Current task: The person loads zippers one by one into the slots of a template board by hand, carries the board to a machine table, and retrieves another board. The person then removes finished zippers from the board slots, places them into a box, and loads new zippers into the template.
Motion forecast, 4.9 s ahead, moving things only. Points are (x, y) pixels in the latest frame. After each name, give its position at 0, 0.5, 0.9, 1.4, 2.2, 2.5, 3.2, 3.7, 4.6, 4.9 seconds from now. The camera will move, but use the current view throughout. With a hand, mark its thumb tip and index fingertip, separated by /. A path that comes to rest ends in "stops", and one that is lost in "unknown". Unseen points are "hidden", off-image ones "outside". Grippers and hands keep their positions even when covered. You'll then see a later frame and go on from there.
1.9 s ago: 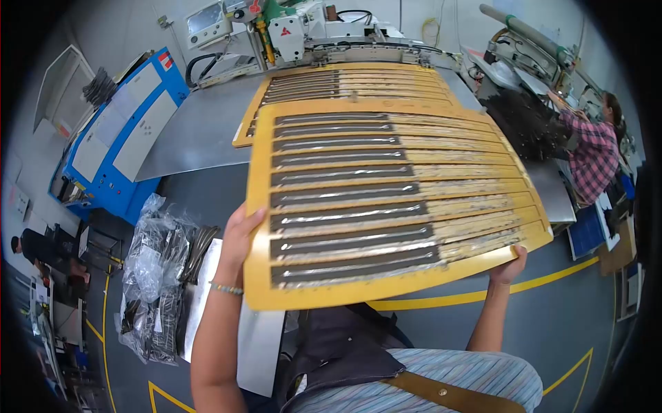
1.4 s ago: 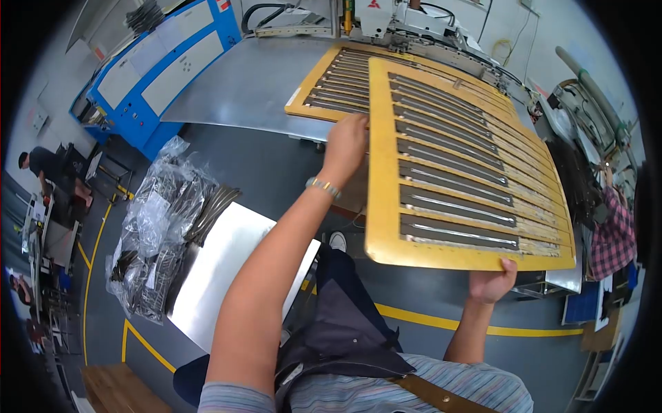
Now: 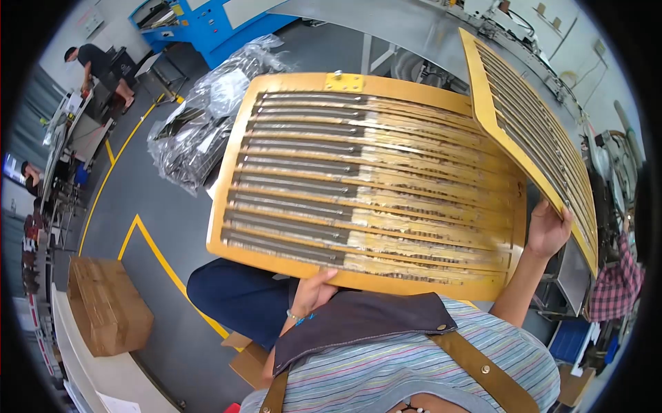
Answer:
yellow slotted template board: (536, 145) (526, 128) (517, 117) (523, 108) (508, 79) (504, 75) (504, 79) stops
yellow slotted template board: (364, 186) (316, 210) (324, 188) (340, 183) (340, 183) (340, 183) (338, 178) (325, 184) (329, 178) (332, 181)
bunch of dark sewn zippers: (295, 176) (263, 224) (289, 203) (329, 182) (329, 182) (329, 182) (326, 179) (281, 209) (287, 209) (291, 204)
left hand: (333, 270)/(335, 245) (314, 278)/(322, 266) (337, 251)/(348, 248) (428, 145)/(434, 111) (445, 70)/(437, 51) (444, 65)/(435, 46) (352, 153)/(345, 132) (249, 254)/(232, 249) (282, 272)/(271, 262) (289, 267)/(283, 270)
right hand: (565, 212)/(565, 184) (523, 163)/(519, 137) (493, 135)/(490, 117) (544, 170)/(558, 161) (520, 122)/(538, 113) (517, 115)/(537, 107) unknown

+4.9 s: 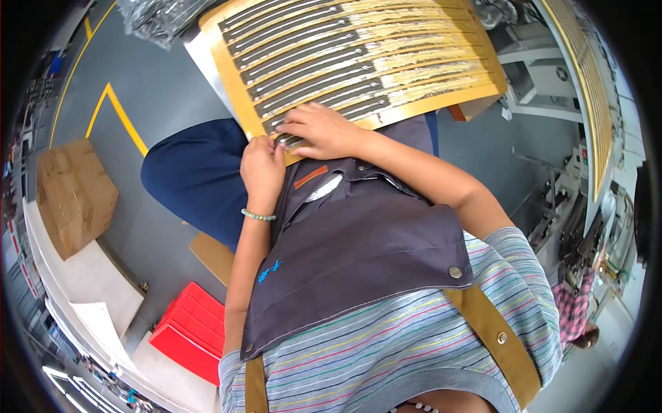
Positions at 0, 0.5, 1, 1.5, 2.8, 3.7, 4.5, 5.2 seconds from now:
bunch of dark sewn zippers: (305, 67) (310, 69) (297, 70) (301, 68) (301, 39) (297, 23) (289, 7) outside
left hand: (281, 146)/(272, 149) (273, 130)/(275, 136) (269, 129)/(261, 127) (262, 109)/(254, 107) (262, 74)/(258, 73) (236, 43)/(232, 39) (245, 20)/(245, 20) (247, 32)/(263, 39)
right hand: (296, 152)/(284, 134) (294, 116)/(289, 111) (285, 137)/(270, 118) (282, 117)/(271, 106) (274, 73)/(266, 63) (268, 44)/(262, 31) (264, 32)/(257, 18) (259, 16)/(257, 7)

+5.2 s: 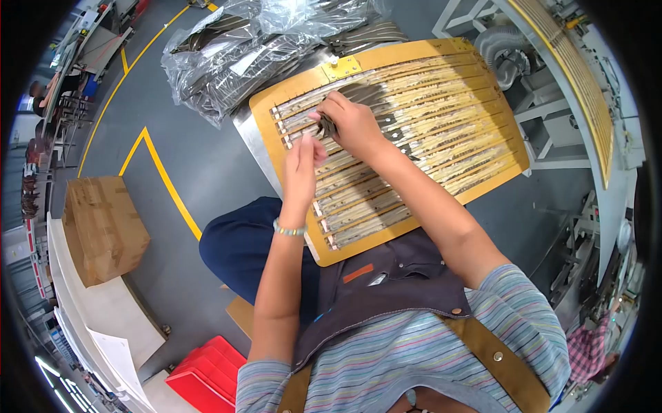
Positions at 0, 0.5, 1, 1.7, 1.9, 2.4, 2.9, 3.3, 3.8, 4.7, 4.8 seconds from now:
yellow slotted template board: (393, 139) (373, 150) (386, 129) (379, 132) (384, 148) stops
bunch of dark sewn zippers: (357, 116) (203, 318) (278, 324) (261, 304) stops
small bundle of olive zippers: (367, 37) (367, 37) (367, 37) (367, 37) (367, 37) (346, 45) (394, 14) (434, 135) (440, 156) stops
bundle of dark olive zippers: hidden hidden hidden hidden hidden (199, 42) (199, 42) (199, 42) (199, 42) (210, 33) (213, 34)
left hand: (308, 138)/(321, 143) (183, 300)/(188, 286) (284, 319)/(278, 316) (311, 301)/(304, 298) (302, 294)/(302, 288) (293, 299)/(294, 295) (253, 291)/(251, 285) (199, 248)/(197, 239) (299, 174)/(278, 154) (294, 175)/(274, 155) (294, 177)/(274, 157)
right hand: (320, 123)/(319, 114) (285, 303)/(255, 292) (391, 188)/(386, 178) (374, 189)/(366, 181) (346, 136)/(339, 125) (350, 46)/(338, 37) (387, 3)/(383, 4) (466, 175)/(444, 165) (221, 42)/(212, 37) (188, 54)/(187, 48) (191, 56)/(193, 50)

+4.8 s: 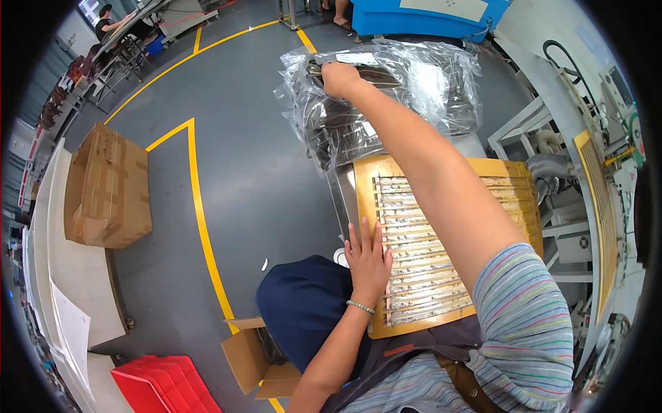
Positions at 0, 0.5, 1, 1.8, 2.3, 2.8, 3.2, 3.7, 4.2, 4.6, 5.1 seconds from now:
bundle of dark olive zippers: (357, 73) (447, 74) (548, 247) (512, 265) stops
single olive zipper: hidden hidden hidden hidden (487, 288) (436, 330) (447, 332) (426, 322) (427, 312) stops
left hand: (388, 251)/(377, 226) (387, 252)/(377, 226) (385, 252)/(375, 228) (399, 286)/(388, 270) (462, 326)/(473, 311) (433, 323)/(435, 321) (443, 335)/(441, 330) (385, 332)/(381, 329) (387, 318)/(383, 312) (389, 320)/(384, 311) (385, 315)/(358, 298)
right hand: (328, 82)/(328, 76) (477, 33)/(464, 33) (560, 221)/(553, 218) (518, 250)/(518, 240) (481, 311)/(479, 309) (498, 282)/(499, 272) (448, 340)/(440, 334) (462, 313)/(460, 315) (458, 299)/(460, 301) stops

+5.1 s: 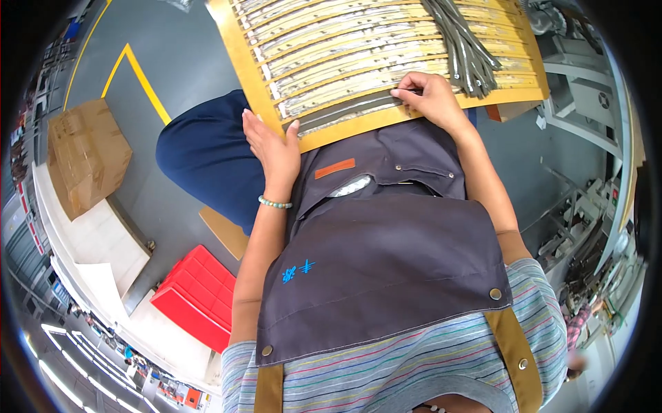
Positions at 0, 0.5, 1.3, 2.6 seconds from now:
single olive zipper: (345, 109) (346, 110) (351, 109) (327, 116)
left hand: (293, 124)/(243, 111) (292, 123)/(249, 109) (370, 124)/(386, 105) (284, 128)/(264, 127)
right hand: (394, 94)/(402, 95) (398, 92)/(404, 91) (425, 74)/(438, 71) (388, 124)/(370, 106)

